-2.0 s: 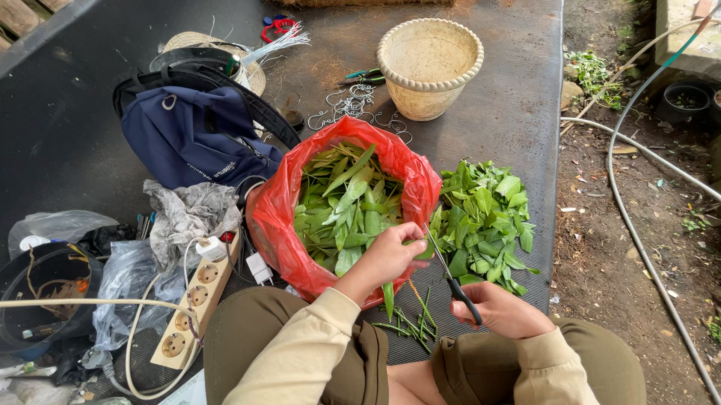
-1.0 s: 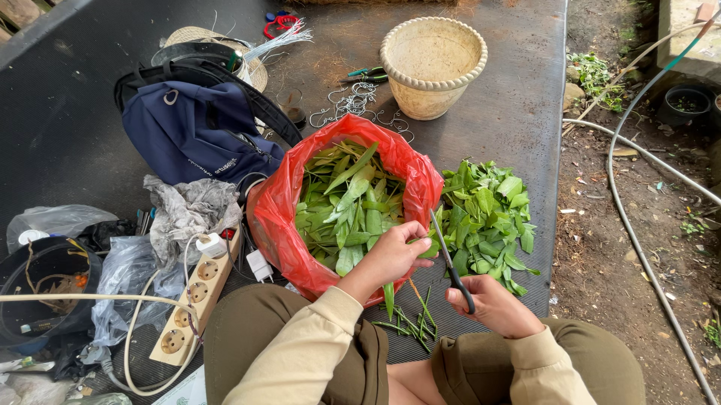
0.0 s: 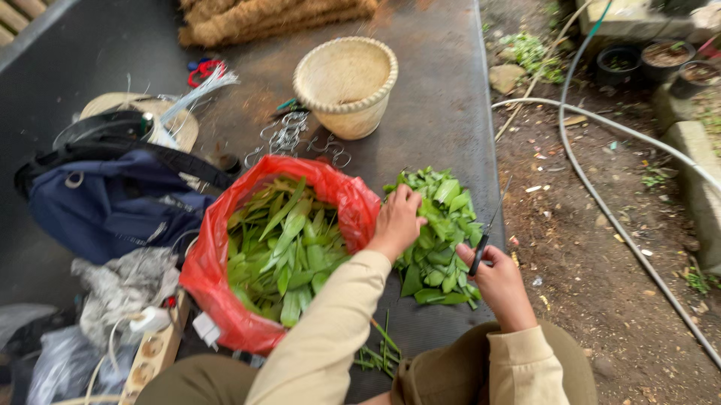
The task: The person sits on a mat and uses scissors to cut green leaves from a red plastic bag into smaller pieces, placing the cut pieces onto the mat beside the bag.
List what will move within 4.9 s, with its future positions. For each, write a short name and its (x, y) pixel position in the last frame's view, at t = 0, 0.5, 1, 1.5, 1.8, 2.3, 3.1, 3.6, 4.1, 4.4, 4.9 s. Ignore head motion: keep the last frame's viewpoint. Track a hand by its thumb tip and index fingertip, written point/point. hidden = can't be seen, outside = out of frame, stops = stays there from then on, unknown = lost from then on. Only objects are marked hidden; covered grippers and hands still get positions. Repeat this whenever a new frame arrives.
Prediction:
black-handled scissors: (483, 241) (458, 230) (442, 225) (431, 276) (434, 306) (383, 294) (394, 260) (403, 257) (425, 265) (399, 276) (390, 300)
green leafy sprig: hidden hidden hidden hidden (340, 306) (307, 251) (310, 286) (318, 281) (372, 283) (363, 283) (352, 258)
left hand: (425, 221)/(418, 206) (266, 285)/(260, 268) (275, 255)/(279, 247) (326, 268)/(327, 268) (323, 301)/(326, 298) (309, 254)/(302, 249) (291, 264)/(285, 253) (300, 261)/(285, 244) (357, 287)/(362, 277) (360, 282)/(361, 275) (348, 266)/(351, 261)
right hand: (459, 248)/(463, 261) (447, 243)/(446, 243) (433, 233)/(429, 236) (418, 290)/(408, 294) (416, 316)/(411, 319) (367, 311)/(378, 295) (400, 282)/(415, 261) (406, 278)/(418, 262) (404, 287)/(417, 268) (391, 297)/(401, 282) (373, 327)/(386, 313)

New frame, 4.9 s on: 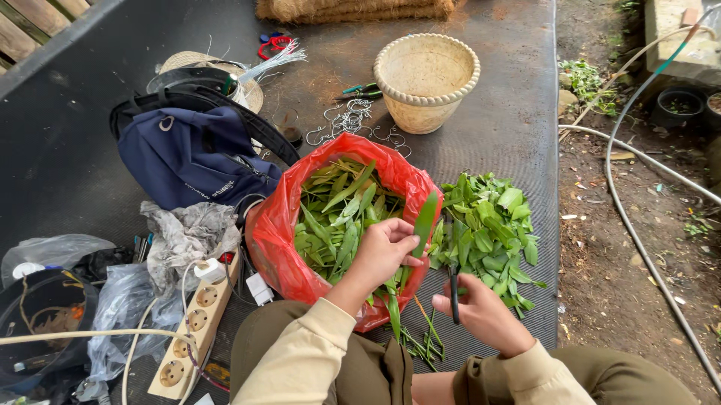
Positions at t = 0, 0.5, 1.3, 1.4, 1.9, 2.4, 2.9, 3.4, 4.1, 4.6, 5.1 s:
black-handled scissors: (453, 277) (441, 278) (441, 278) (440, 277) (456, 271) (451, 278) (449, 275) (448, 274) (508, 242) (488, 247) (498, 209)
green leafy sprig: (421, 231) (431, 238) (427, 241) (427, 238) (415, 229) (419, 223) (439, 240) (437, 240) (444, 249) (453, 256) (446, 247)
left hand: (417, 237)/(418, 234) (422, 248)/(424, 246) (422, 248)/(424, 245) (419, 247)/(418, 242) (406, 239)/(413, 228) (418, 235)/(422, 235) (435, 257)/(434, 255) (432, 255)/(433, 252) (435, 260)/(439, 251) (439, 276)/(440, 266) (438, 250)/(444, 237)
right hand: (434, 298)/(444, 290) (434, 306)/(435, 307) (431, 305)/(442, 316) (430, 308)/(440, 313) (444, 303)/(457, 305) (444, 309)/(449, 294) (443, 306)/(444, 298) (443, 305)/(445, 302) (476, 263)/(477, 258) (465, 266)/(476, 254) (505, 233)/(511, 215)

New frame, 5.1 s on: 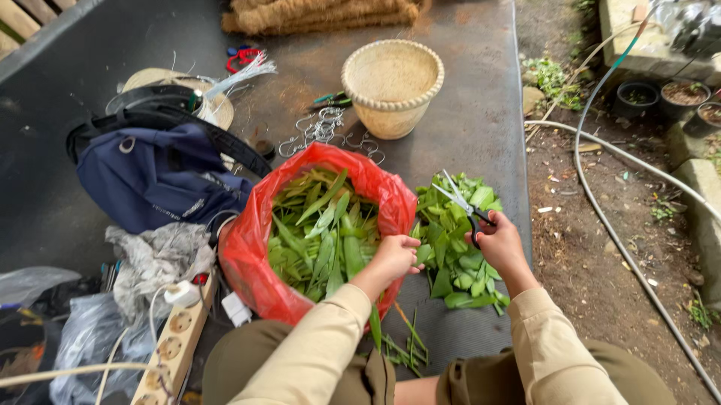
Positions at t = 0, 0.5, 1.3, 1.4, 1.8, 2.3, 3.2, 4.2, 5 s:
black-handled scissors: (471, 210) (517, 215) (488, 239) (478, 244) (441, 253) (431, 258) (428, 304) (427, 302) (439, 281)
green sprig with long leaves: hidden hidden hidden hidden (315, 209) (367, 234) (401, 288) (404, 298) (412, 281)
left hand: (415, 255)/(421, 242) (469, 237)/(464, 213) (316, 249)/(313, 245) (317, 247)/(313, 241) (331, 223)/(325, 223) (372, 246)/(374, 244) (404, 267)/(405, 269) (409, 276)/(412, 278) (422, 268)/(418, 261)
right hand: (479, 234)/(484, 216) (497, 212)/(500, 224) (462, 264)/(461, 271) (455, 266)/(459, 275) (421, 277)/(425, 272) (406, 288)/(404, 286) (423, 342)/(425, 338) (418, 333)/(418, 328) (429, 310)/(431, 309)

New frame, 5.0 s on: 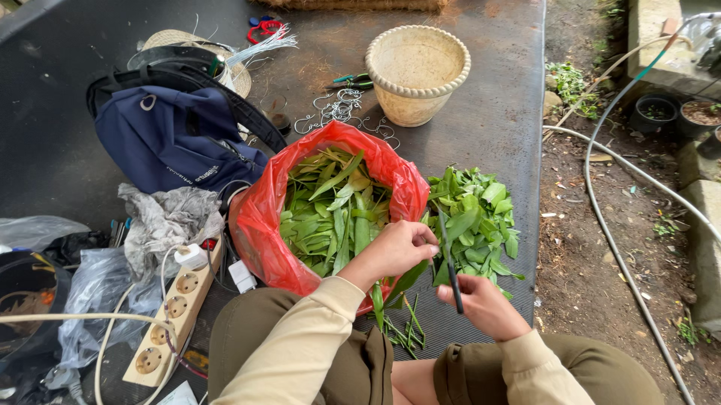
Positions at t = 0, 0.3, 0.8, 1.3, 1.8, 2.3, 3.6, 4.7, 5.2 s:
black-handled scissors: (451, 266) (475, 247) (471, 249) (538, 242) (488, 242) (440, 268) (437, 259) (550, 237) (444, 267)
green sprig with long leaves: (426, 262) (433, 233) (421, 225) (413, 228) (414, 234) (424, 235) (425, 241) (426, 222) (403, 205)
left hand: (437, 250)/(434, 243) (446, 273)/(429, 251) (421, 237)/(422, 240) (409, 226)/(417, 221) (416, 231)/(420, 225) (423, 230)/(424, 231) (426, 233)/(427, 232) (424, 256)/(418, 217) (418, 220)/(421, 224)
right hand: (438, 292)/(439, 292) (460, 258)/(463, 276) (452, 256)/(465, 279) (490, 250)/(504, 243) (454, 259)/(454, 259) (428, 293)/(439, 297) (423, 285)/(429, 290) (522, 244)/(509, 257) (435, 291)/(433, 297)

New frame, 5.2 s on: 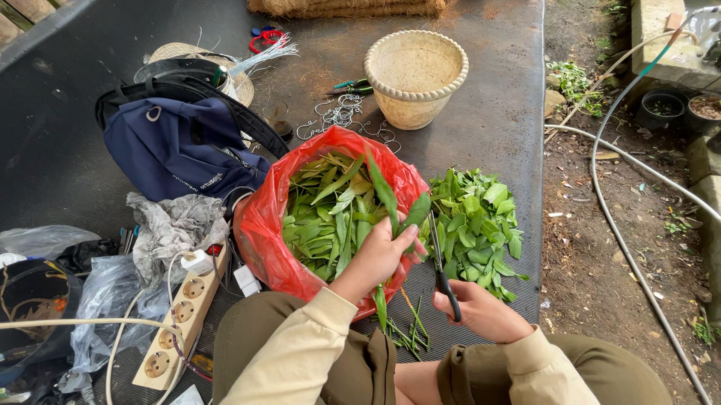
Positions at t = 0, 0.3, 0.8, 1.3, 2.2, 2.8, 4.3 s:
black-handled scissors: (440, 272) (443, 268) (443, 267) (439, 263) (512, 251) (506, 243) (464, 282)
green sprig with long leaves: (397, 211) (410, 217) (409, 217) (406, 217) (414, 221) stops
left hand: (412, 226)/(415, 230) (428, 238)/(431, 250) (428, 238)/(432, 251) (424, 235)/(429, 246) (432, 250)/(437, 245) (430, 245)/(432, 244) (427, 239)/(430, 240)
right hand: (432, 296)/(431, 303) (433, 292)/(426, 293) (434, 290)/(440, 305) (426, 288)/(421, 292) (469, 268)/(471, 247) (490, 256)/(462, 255) (480, 312)/(465, 322)

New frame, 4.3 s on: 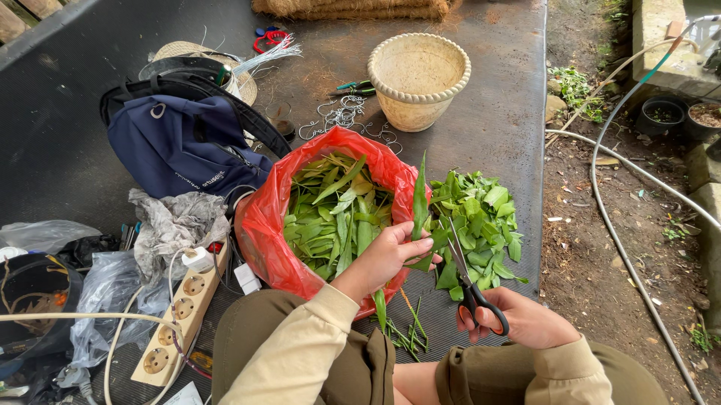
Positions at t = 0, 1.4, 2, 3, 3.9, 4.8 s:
black-handled scissors: (466, 283) (465, 282) (504, 238) (506, 234) (477, 244) (462, 258)
green sprig with long leaves: (420, 220) (423, 225) (436, 264) (449, 259) (423, 222) (439, 258)
left hand: (430, 240)/(433, 241) (427, 255)/(434, 249) (443, 265)/(446, 264) (435, 267)/(440, 253) (427, 243)/(425, 236) (431, 240)/(436, 237)
right hand: (482, 314)/(467, 323) (465, 314)/(487, 325) (469, 256)/(480, 245) (478, 253)/(488, 242) (450, 260)/(449, 258) (434, 279)/(433, 272)

